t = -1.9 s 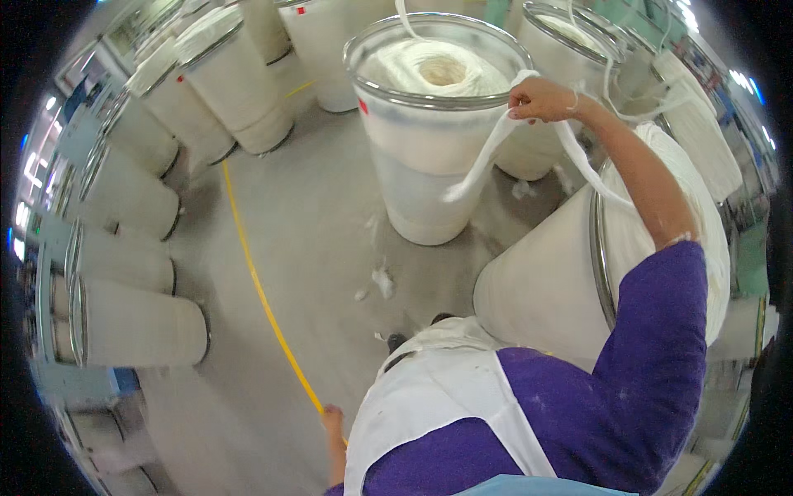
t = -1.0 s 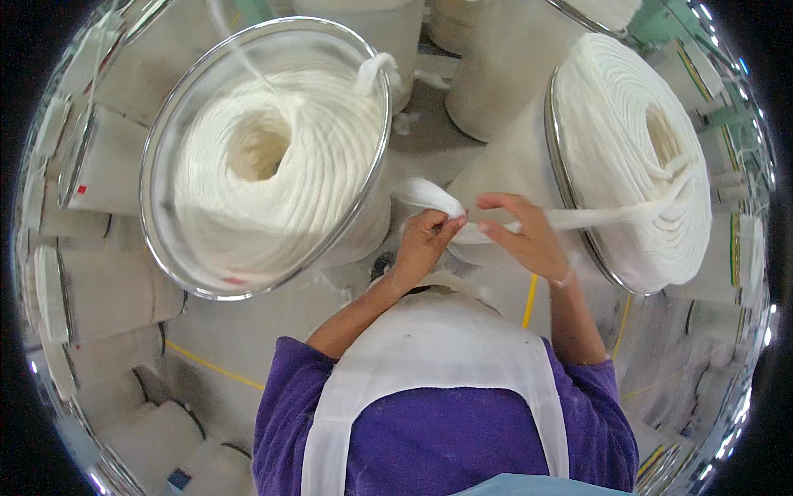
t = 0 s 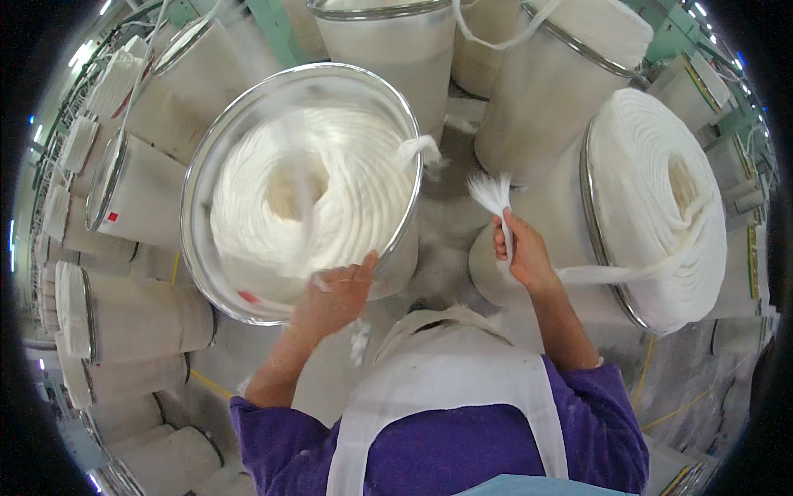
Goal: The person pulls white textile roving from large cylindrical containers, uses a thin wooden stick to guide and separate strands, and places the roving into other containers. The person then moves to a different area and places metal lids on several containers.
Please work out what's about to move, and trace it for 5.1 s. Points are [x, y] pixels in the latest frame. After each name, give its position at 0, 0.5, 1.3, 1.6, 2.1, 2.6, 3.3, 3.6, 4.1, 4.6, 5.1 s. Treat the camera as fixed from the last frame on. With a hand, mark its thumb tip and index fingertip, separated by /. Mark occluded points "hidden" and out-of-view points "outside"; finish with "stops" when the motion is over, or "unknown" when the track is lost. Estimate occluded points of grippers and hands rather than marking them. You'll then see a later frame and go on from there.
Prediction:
white roving strand: [507, 233] [512, 234] [480, 249] [475, 247] [470, 253] [456, 263] [451, 282] [452, 288] [454, 294] [468, 293] [476, 286]
white can with red tag: [304, 196] [296, 194] [271, 205] stops
short white roving tail: [419, 149] [419, 149] [417, 235] [413, 234] [408, 212] [393, 216] [393, 232] [388, 239] [368, 238] [376, 232] [375, 230]
thin wooden stick: hidden hidden hidden hidden hidden hidden hidden hidden [463, 291] [487, 267] [491, 258]
left hand: [363, 284]/[371, 255] [425, 255]/[413, 222] [439, 252]/[443, 244] [430, 244]/[440, 237] [416, 211]/[443, 208] [432, 233]/[432, 206] [436, 236]/[442, 208] [424, 236]/[432, 204] [412, 230]/[429, 205] [421, 219]/[429, 215] [420, 229]/[421, 206]
right hand: [509, 211]/[494, 222] [515, 207]/[497, 219] [474, 237]/[466, 235] [452, 249]/[456, 233] [455, 253]/[461, 257] [442, 303]/[449, 290] [396, 326]/[391, 313] [453, 340]/[452, 339] [472, 328]/[466, 310] [532, 307]/[508, 288] [529, 279]/[544, 276]

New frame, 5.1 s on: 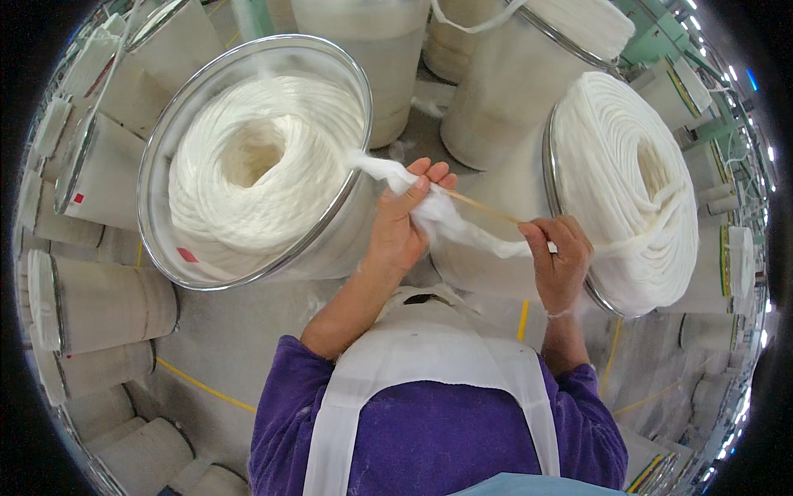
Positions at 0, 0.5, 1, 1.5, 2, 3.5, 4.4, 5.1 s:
white roving strand: [471, 236] [474, 236] [479, 232] [491, 230] [489, 248] hidden hidden hidden
short white roving tail: [390, 172] [379, 176] [371, 177] [365, 175] [361, 181] hidden hidden hidden
thin wooden stick: [486, 208] [487, 216] [482, 226] [491, 235] hidden hidden hidden hidden
left hand: [422, 181]/[421, 163] [409, 178]/[413, 151] [400, 160]/[407, 147] [399, 154]/[418, 147] [387, 167]/[405, 173] [548, 294]/[542, 294] [613, 214]/[609, 216] [668, 152]/[664, 153]
right hand: [520, 227]/[533, 226] [510, 230]/[524, 227] [496, 242]/[509, 236] [507, 247]/[517, 242] [563, 299]/[564, 285] [612, 353]/[609, 353] [675, 232]/[672, 235] [695, 201]/[690, 204]

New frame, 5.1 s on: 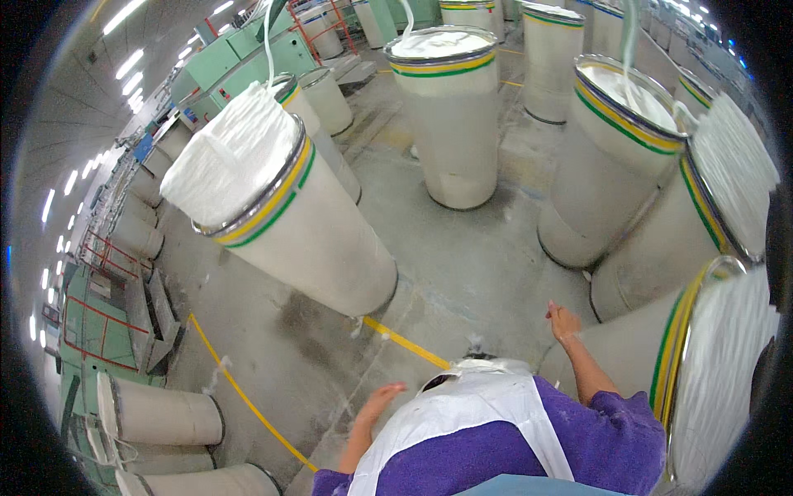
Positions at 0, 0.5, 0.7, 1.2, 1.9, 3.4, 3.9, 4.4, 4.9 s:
partly filled can with green and yellow stripes: [320, 143] [320, 143] [320, 143] [320, 143] [274, 121] [321, 88] [322, 73] [322, 70] [329, 67]
short white roving tail: hidden hidden hidden hidden [235, 95] [276, 85] [281, 76] [290, 98] [310, 73]
left hand: [396, 390]/[399, 388] [392, 243]/[394, 236] [377, 212]/[379, 206] [347, 176]/[346, 175] [263, 136]/[261, 138] [283, 94]/[280, 95] [283, 83]/[278, 85] [281, 105]/[282, 107] [292, 73]/[290, 78]
right hand: [545, 306]/[545, 318] [400, 240]/[403, 240] [389, 199]/[379, 198] [304, 106]/[301, 104] [278, 107]/[275, 105] [338, 60]/[342, 59] [316, 67]/[318, 64] [303, 73]/[307, 73] [327, 61]/[332, 63]

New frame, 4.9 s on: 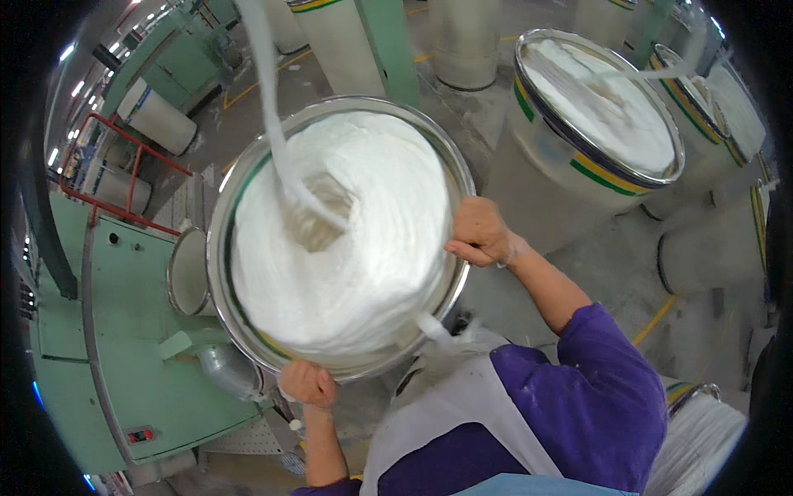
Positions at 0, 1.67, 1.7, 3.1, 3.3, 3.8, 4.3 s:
partly filled can with green and yellow stripes: [341, 242] [349, 206] stops
heaped can with green and yellow stripes: [688, 444] outside outside [620, 437] [616, 424] [583, 426] [583, 426]
short white roving tail: [436, 330] [389, 322] [388, 318] [380, 310] [378, 315] [375, 315] [383, 327]
left hand: [320, 367]/[319, 374] [394, 309]/[412, 305] [393, 308]/[411, 303] [385, 320]/[399, 314] [386, 326]/[399, 319] [383, 334]/[396, 332] [390, 336]/[406, 335]
right hand: [445, 248]/[470, 245] [594, 493]/[603, 490] outside [571, 333]/[609, 328] [537, 315]/[566, 305] outside unknown

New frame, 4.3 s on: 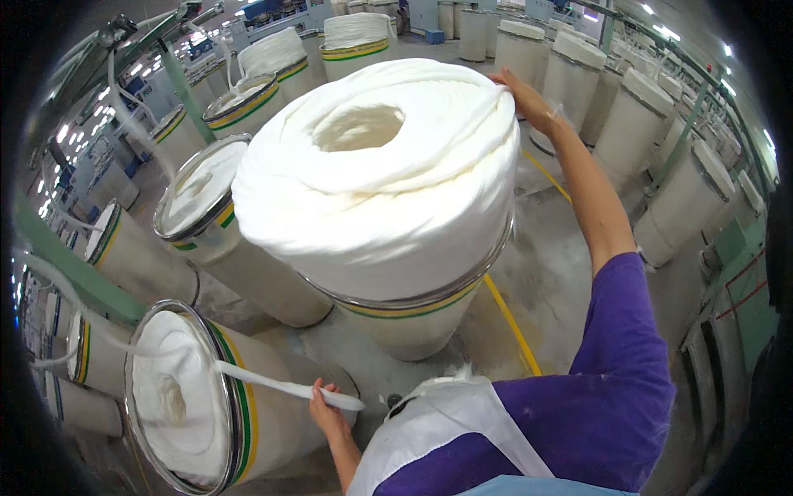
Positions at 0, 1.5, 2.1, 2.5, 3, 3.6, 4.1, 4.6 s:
short white roving tail: [291, 388] [290, 392] [292, 389] [287, 385] [280, 386] [264, 384] [261, 380] [250, 383]
white roving strand: [477, 118] [412, 268] [414, 330] [408, 336] [404, 329] [388, 330] [385, 339] [372, 339]
left hand: [310, 390]/[318, 380] [320, 403]/[330, 393] [339, 410]/[352, 402] [338, 404]/[343, 393] [316, 391]/[329, 378] [307, 386]/[296, 368] [308, 393]/[296, 371] [292, 390]/[284, 367]
right hand: [502, 71]/[492, 73] [397, 351]/[378, 341] [350, 372]/[356, 379] [349, 403]/[349, 385] [349, 399]/[365, 400] [351, 427]/[348, 416] [381, 425]/[380, 419] [405, 406]/[400, 401]

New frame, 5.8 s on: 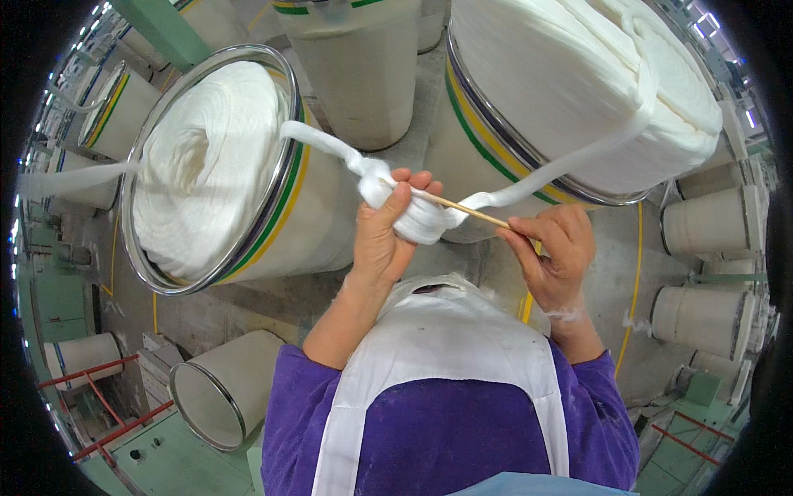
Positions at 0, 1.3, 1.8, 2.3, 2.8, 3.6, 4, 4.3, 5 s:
thin wooden stick: [465, 210] [464, 229] [474, 232] [554, 264] hidden hidden hidden hidden hidden
short white roving tail: [341, 150] [320, 176] [307, 200] [299, 200] [289, 199] hidden hidden hidden hidden
white roving strand: [533, 184] [533, 178] [533, 177] [516, 174] [509, 216] hidden hidden hidden hidden
left hand: [400, 188]/[402, 173] [368, 171]/[376, 157] [355, 168]/[366, 156] [317, 182]/[336, 179] [327, 207]/[341, 206] [578, 258]/[575, 265] [572, 227]/[568, 234] [601, 196]/[594, 195] [547, 190]/[546, 193]
right hand: [504, 236]/[519, 222] [481, 249]/[498, 236] [489, 247]/[503, 240] [594, 273]/[604, 264] [475, 274]/[481, 239] [645, 325]/[643, 317] [636, 315]/[634, 313] [613, 347]/[607, 353] [628, 59]/[624, 64]

